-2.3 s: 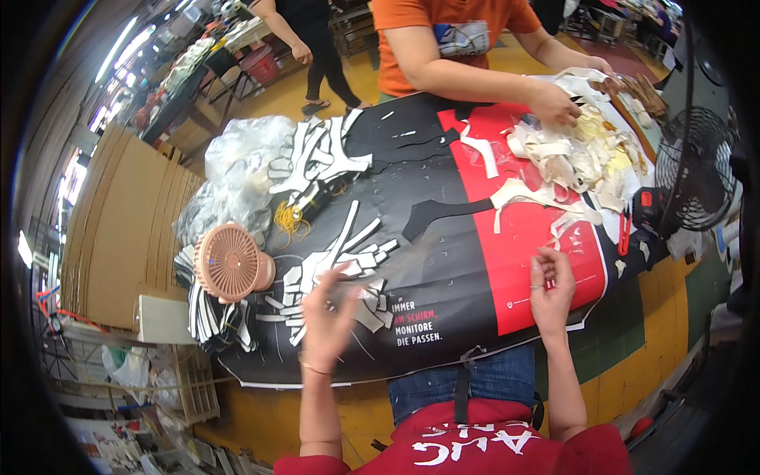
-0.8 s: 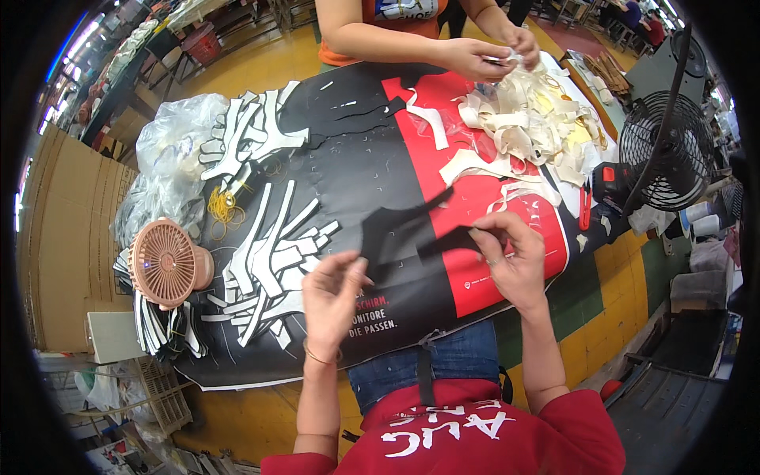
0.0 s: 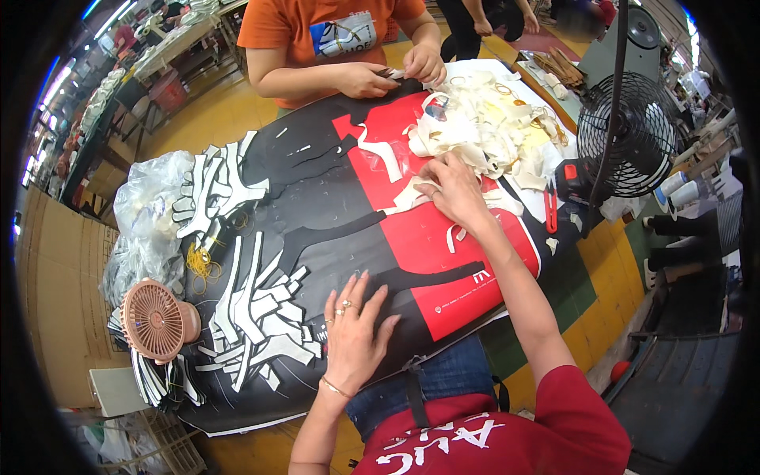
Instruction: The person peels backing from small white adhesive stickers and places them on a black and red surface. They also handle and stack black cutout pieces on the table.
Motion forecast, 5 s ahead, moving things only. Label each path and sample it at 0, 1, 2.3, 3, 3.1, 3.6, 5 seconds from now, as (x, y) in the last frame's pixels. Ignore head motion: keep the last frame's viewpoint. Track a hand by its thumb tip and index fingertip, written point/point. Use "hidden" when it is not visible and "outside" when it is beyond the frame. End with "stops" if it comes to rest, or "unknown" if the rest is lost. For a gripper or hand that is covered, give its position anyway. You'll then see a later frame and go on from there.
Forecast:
white curved adhesive sticker: (413, 195) (426, 188) (431, 198) (428, 197) (428, 197) (426, 198) (423, 333)
left hand: (394, 319)/(384, 289) (407, 207)/(407, 203) (417, 218)/(417, 209) (417, 214)/(418, 206) (418, 215)/(417, 206) (411, 210)/(410, 207) (402, 348)/(413, 327)
right hand: (421, 186)/(425, 173) (430, 206)/(431, 201) (433, 215)/(434, 211) (433, 213)/(431, 209) (434, 214)/(431, 210) (433, 213)/(432, 208) (440, 352)/(433, 322)

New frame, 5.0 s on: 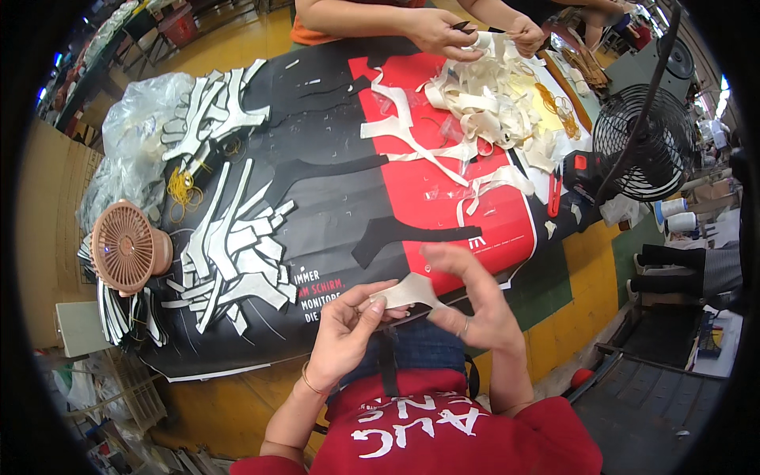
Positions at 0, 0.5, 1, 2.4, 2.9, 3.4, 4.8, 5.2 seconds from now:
white curved adhesive sticker: (413, 289) (399, 254) (379, 231) (345, 246) (347, 241) (352, 241) (371, 240) (363, 237)
left hand: (386, 304)/(399, 283) (377, 305)/(365, 272) (375, 304)/(365, 268) (361, 315)/(345, 281) (356, 314)/(345, 282) (373, 307)/(352, 262) (396, 304)/(374, 248) (437, 306)/(421, 249)
right hand: (427, 313)/(424, 280) (411, 257)/(415, 252) (402, 235)/(403, 245) (360, 249)/(372, 247) (383, 239)/(385, 220) (379, 241)/(383, 220) (441, 244)/(457, 223) (445, 245)/(463, 217)

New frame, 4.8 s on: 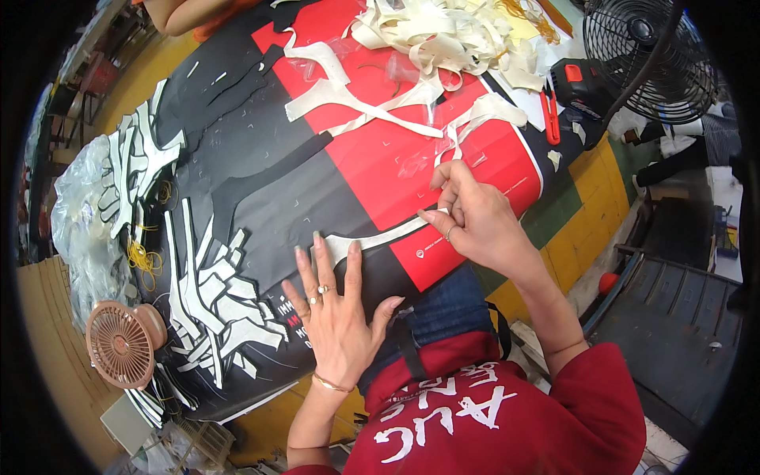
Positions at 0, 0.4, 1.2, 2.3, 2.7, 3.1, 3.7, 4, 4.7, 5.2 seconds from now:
black curved cutout piece: (341, 246) (341, 246) (341, 246) (331, 296) (211, 352) stops
black curved cutout piece: (233, 191) (233, 191) (233, 191) (233, 191) (261, 185) (330, 229) (316, 243) stops
white curved adhesive sticker: (341, 247) (331, 246) (332, 244) (233, 331) (211, 352) stops
white curved adhesive sticker: (324, 93) (324, 93) (324, 93) (324, 93) (324, 93) (324, 93) (322, 128) (330, 233) (341, 222) (339, 230)
left hand: (397, 295)/(351, 244) (444, 279)/(407, 224) unknown
right hand: (429, 213)/(441, 184) (433, 214)/(447, 174) (439, 206)/(455, 192) (398, 186)/(396, 166) (311, 239)/(306, 197) (362, 190)/(360, 164) (339, 142)/(327, 97) (363, 259)/(342, 259) (371, 253)/(365, 233) (383, 269)/(371, 243)

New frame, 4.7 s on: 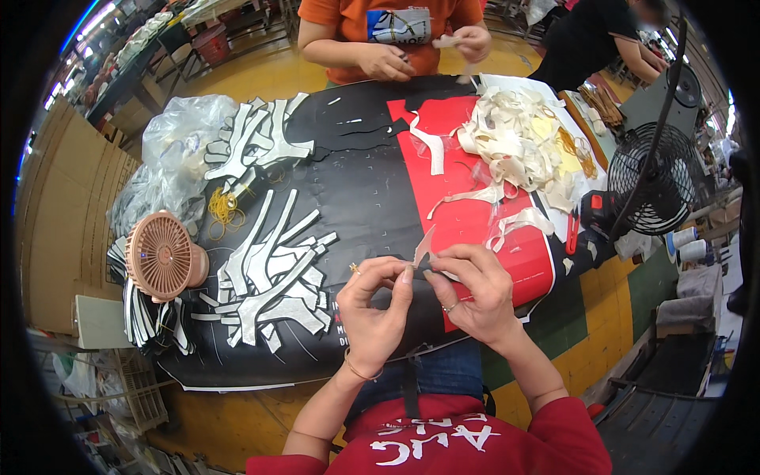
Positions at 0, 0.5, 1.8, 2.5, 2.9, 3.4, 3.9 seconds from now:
white curved adhesive sticker: (423, 249) (421, 253) (449, 256) (456, 261) (454, 260) (450, 258) (449, 265)
left hand: (408, 274)/(407, 266) (426, 284)/(425, 271) (447, 275)/(444, 260) (454, 277)/(453, 269) (451, 274)/(449, 266) (444, 272)/(443, 260) (432, 265)/(436, 258)
right hand: (433, 277)/(438, 259) (442, 285)/(440, 266) (473, 269)/(466, 265) (470, 281)/(467, 271) (468, 278)/(463, 269) (462, 277)/(459, 266) (462, 279)/(461, 272)

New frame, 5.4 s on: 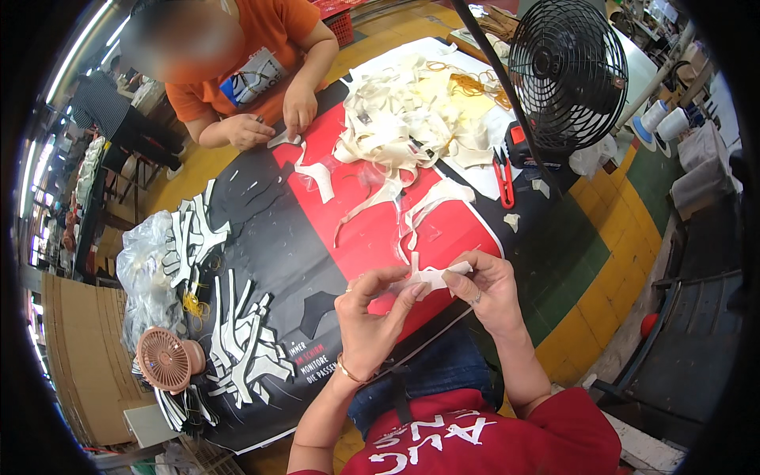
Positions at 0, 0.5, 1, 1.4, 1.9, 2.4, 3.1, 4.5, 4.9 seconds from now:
white curved adhesive sticker: (430, 279) (520, 239) (587, 248) (396, 310) (366, 342) (338, 299) (338, 302) (341, 303) (360, 301)
clear backing film strip: (416, 279) (379, 265) (359, 182) stops
left hand: (416, 284)/(407, 278) (345, 273)/(352, 274) (373, 213)/(336, 163) (392, 314)/(403, 295) (354, 354)/(361, 329) (336, 351)/(323, 338) (339, 353)/(324, 338) (337, 354)/(323, 334) (374, 339)/(335, 299)
right hand: (443, 278)/(444, 272) (534, 238)/(530, 240) (594, 251)/(591, 253) (399, 344)/(402, 324) (362, 337)/(358, 322) (329, 295)/(335, 291) (334, 294)/(339, 291) (343, 297)/(339, 274) (341, 299)/(334, 276)

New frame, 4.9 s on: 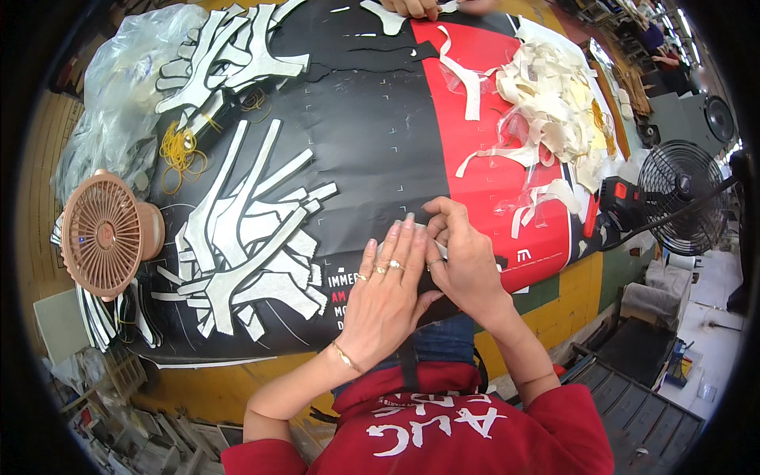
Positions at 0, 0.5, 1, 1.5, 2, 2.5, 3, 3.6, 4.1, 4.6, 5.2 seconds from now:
black curved cutout piece: (410, 233) (410, 233) (410, 233) (410, 233) (410, 233) (410, 233) (410, 233) (369, 235) (235, 293) (248, 272) (249, 210)
white curved adhesive sticker: (437, 246) (408, 239) (398, 241) (389, 238) (385, 238) (383, 238) (394, 231) (371, 229) (239, 284) (260, 269) (260, 208)
left hand: (429, 295)/(416, 232) (428, 300)/(424, 242) (420, 303)/(431, 253) (452, 320)/(448, 258) (445, 319)/(446, 257) (446, 319)/(445, 258) (453, 312)/(451, 251) (268, 300)/(226, 283) (244, 299)/(231, 298) (246, 312)/(234, 300) (236, 258)/(216, 239)
right hand: (422, 235)/(433, 205) (473, 259)/(487, 233) (467, 258)/(486, 233) (479, 263)/(495, 238) (495, 261)/(515, 248) (488, 262)/(508, 253) (519, 248)/(525, 242) (392, 255)/(408, 229) (340, 319)/(344, 290) (281, 272)/(261, 234) (275, 216)/(258, 187)

